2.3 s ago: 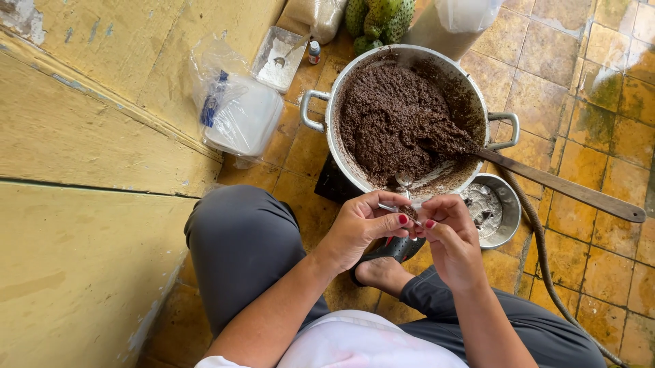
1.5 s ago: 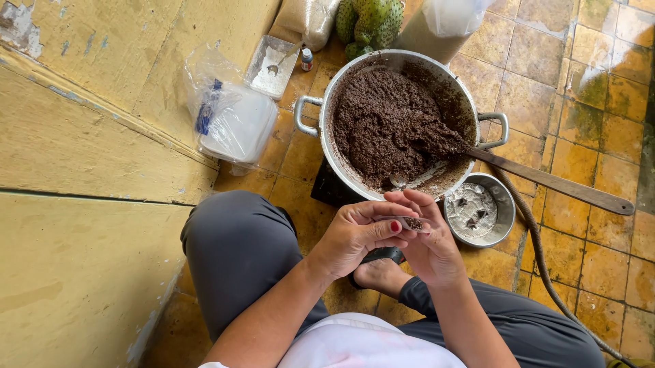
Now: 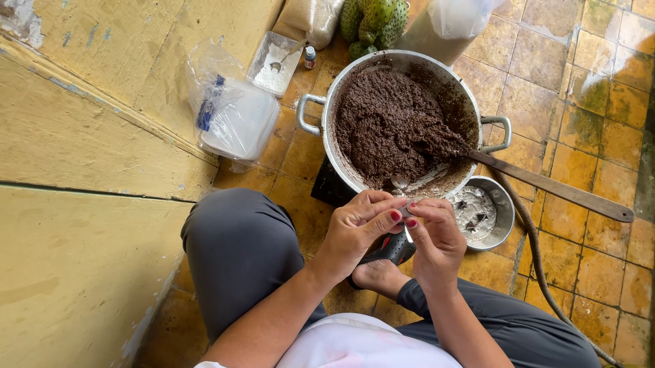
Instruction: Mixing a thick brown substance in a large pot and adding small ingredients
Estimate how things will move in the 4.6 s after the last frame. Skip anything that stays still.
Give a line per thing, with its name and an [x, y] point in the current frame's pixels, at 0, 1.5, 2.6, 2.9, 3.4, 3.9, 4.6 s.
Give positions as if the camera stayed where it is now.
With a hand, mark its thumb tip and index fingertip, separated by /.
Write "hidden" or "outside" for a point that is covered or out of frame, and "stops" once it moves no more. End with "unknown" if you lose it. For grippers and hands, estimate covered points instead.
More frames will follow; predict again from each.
small plastic-wrapped piece of brown paste: [405, 211] [407, 230] [401, 216] [400, 218] [406, 215] stops
left hand: [398, 213]/[402, 198] [398, 218]/[398, 214] [391, 208]/[393, 203] [394, 212]/[396, 205] [400, 215]/[401, 207] [395, 208]/[395, 196] [407, 219]/[405, 207]
right hand: [406, 220]/[411, 209] [415, 218]/[412, 222] [408, 221]/[406, 208] [408, 222]/[409, 212] [410, 219]/[411, 213] [420, 211]/[409, 205] [416, 217]/[418, 214]

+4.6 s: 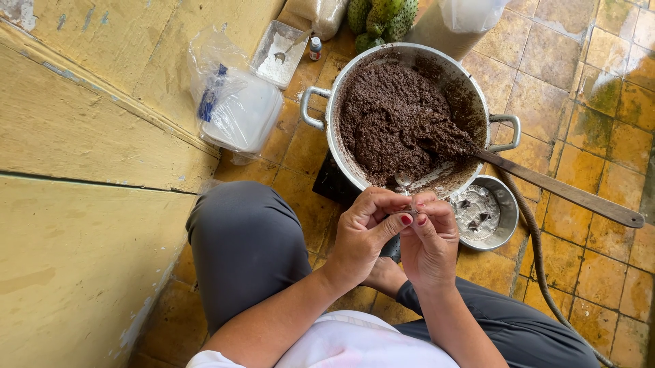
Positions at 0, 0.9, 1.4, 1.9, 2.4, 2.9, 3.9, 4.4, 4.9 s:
long wooden paddle: [542, 180] [542, 180] [542, 180] [542, 180] [542, 180] [542, 180] [542, 180] [533, 193] [566, 178]
small plastic-wrapped piece of brown paste: [411, 214] [413, 213] [412, 213] [488, 206] [501, 212] [489, 217] [465, 228] stops
left hand: [411, 218]/[409, 206] [412, 218]/[410, 210] [408, 215]/[407, 208] [377, 204]/[381, 185] [272, 169]/[275, 150] [235, 165]/[243, 155] [274, 172]/[291, 158] [311, 186]/[321, 172] [316, 130]/[306, 120]
right hand: [420, 216]/[422, 213] [417, 217]/[417, 214] [415, 217]/[416, 214] [504, 212]/[495, 200] [484, 222]/[485, 217] [479, 221]/[482, 210] [416, 218]/[431, 207] [509, 196]/[527, 186] [548, 182]/[553, 165]

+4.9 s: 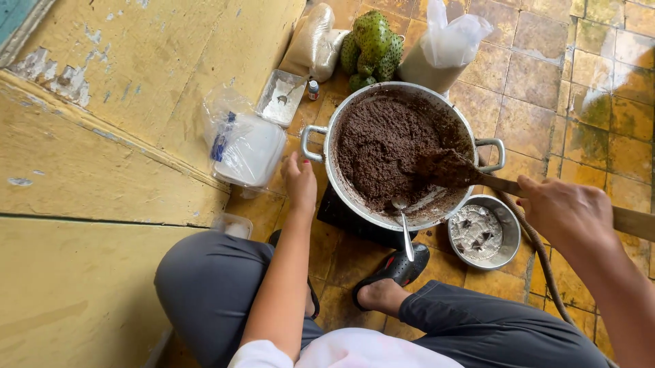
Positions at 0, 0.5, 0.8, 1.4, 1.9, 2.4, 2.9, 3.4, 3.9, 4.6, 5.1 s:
long wooden paddle: [542, 195] [546, 218] [505, 197] [558, 213] [484, 217] [455, 214] [477, 212] [489, 228] [489, 231] [560, 201] [469, 248]
metal spoon: [404, 227] [404, 227] [404, 227] [404, 227] [404, 227] [404, 227] [404, 227] [420, 235] [435, 214] [332, 140] [330, 130]
left hand: [306, 163]/[297, 153] [304, 149]/[307, 145] [308, 150]/[310, 144] [309, 149]/[311, 143] [311, 145]/[311, 141] [309, 143]/[309, 139] [310, 143]/[309, 140] [405, 224]/[425, 231] [432, 212]/[437, 214] [310, 138]/[317, 140] [303, 128]/[306, 128]
right hand: [526, 200]/[530, 183] [502, 204]/[509, 193] [466, 179]/[468, 168] [524, 206]/[529, 190] [447, 211]/[453, 201] [432, 192]/[432, 207] [467, 187]/[460, 209] [481, 200]/[474, 221] [481, 204]/[473, 224] [527, 201]/[546, 209] [443, 241]/[450, 233]

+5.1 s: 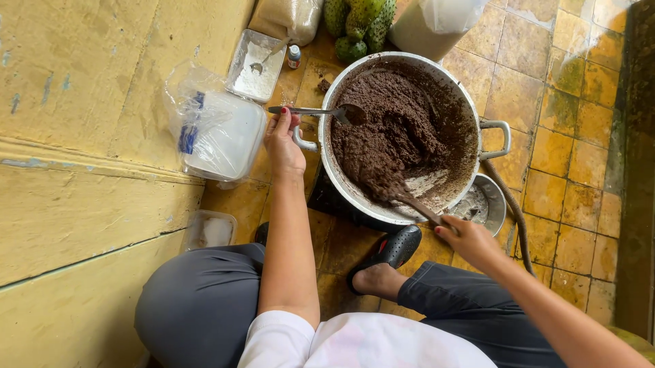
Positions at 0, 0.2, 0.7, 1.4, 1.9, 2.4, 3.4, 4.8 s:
long wooden paddle: [461, 235] [428, 232] [394, 212] [462, 232] [444, 234] [438, 236] [513, 216] [451, 238]
right hand: [435, 229]/[440, 219] [401, 219]/[407, 210] [392, 178]/[379, 182] [463, 200]/[441, 205] [441, 197]/[422, 203] [436, 203]/[419, 213] [487, 222]/[479, 210] [447, 201]/[433, 213]

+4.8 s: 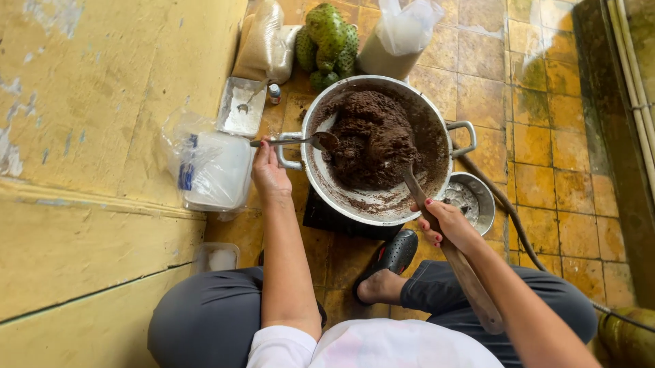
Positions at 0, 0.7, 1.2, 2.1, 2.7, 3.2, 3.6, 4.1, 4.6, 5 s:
long wooden paddle: [440, 231] [551, 134] [479, 138] stops
metal spoon: [295, 141] [300, 138] [331, 142] [388, 208] [383, 214] [383, 214] [383, 214] [383, 214] [383, 214] [383, 207]
small clear plastic wrapper: hidden hidden hidden hidden hidden hidden hidden [201, 228] [193, 219] [253, 225]
left hand: [262, 137]/[261, 133] [268, 137]/[270, 129] [318, 133]/[308, 122] [296, 243]/[292, 223] [206, 262]/[206, 251] [217, 252]/[209, 246] [208, 257]/[208, 258] [187, 238]/[189, 227] [181, 221]/[173, 206] [235, 231]/[235, 216]
right hand: [430, 196]/[420, 210] [531, 144]/[528, 138] [436, 125]/[429, 106] [385, 207]/[379, 200] [411, 222]/[410, 209] [441, 242]/[436, 231] [430, 242]/[424, 230] [424, 244]/[420, 232] [408, 239]/[399, 218] [378, 219]/[375, 212]

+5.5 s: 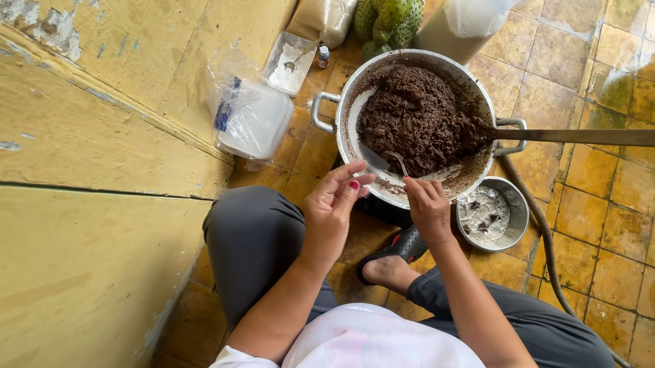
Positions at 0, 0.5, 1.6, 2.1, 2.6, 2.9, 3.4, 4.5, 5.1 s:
metal spoon: [404, 171] [404, 182] [409, 184] [415, 192] [412, 191] [410, 189] [414, 189] [420, 186] [428, 185]
right hand: [408, 187]/[405, 179] [405, 191]/[402, 185] [414, 201]/[411, 194] [423, 207]/[416, 200] [417, 198]/[414, 192] [414, 198]/[410, 193] [425, 194]/[423, 188] [439, 189]/[432, 186] [447, 187]/[440, 185]

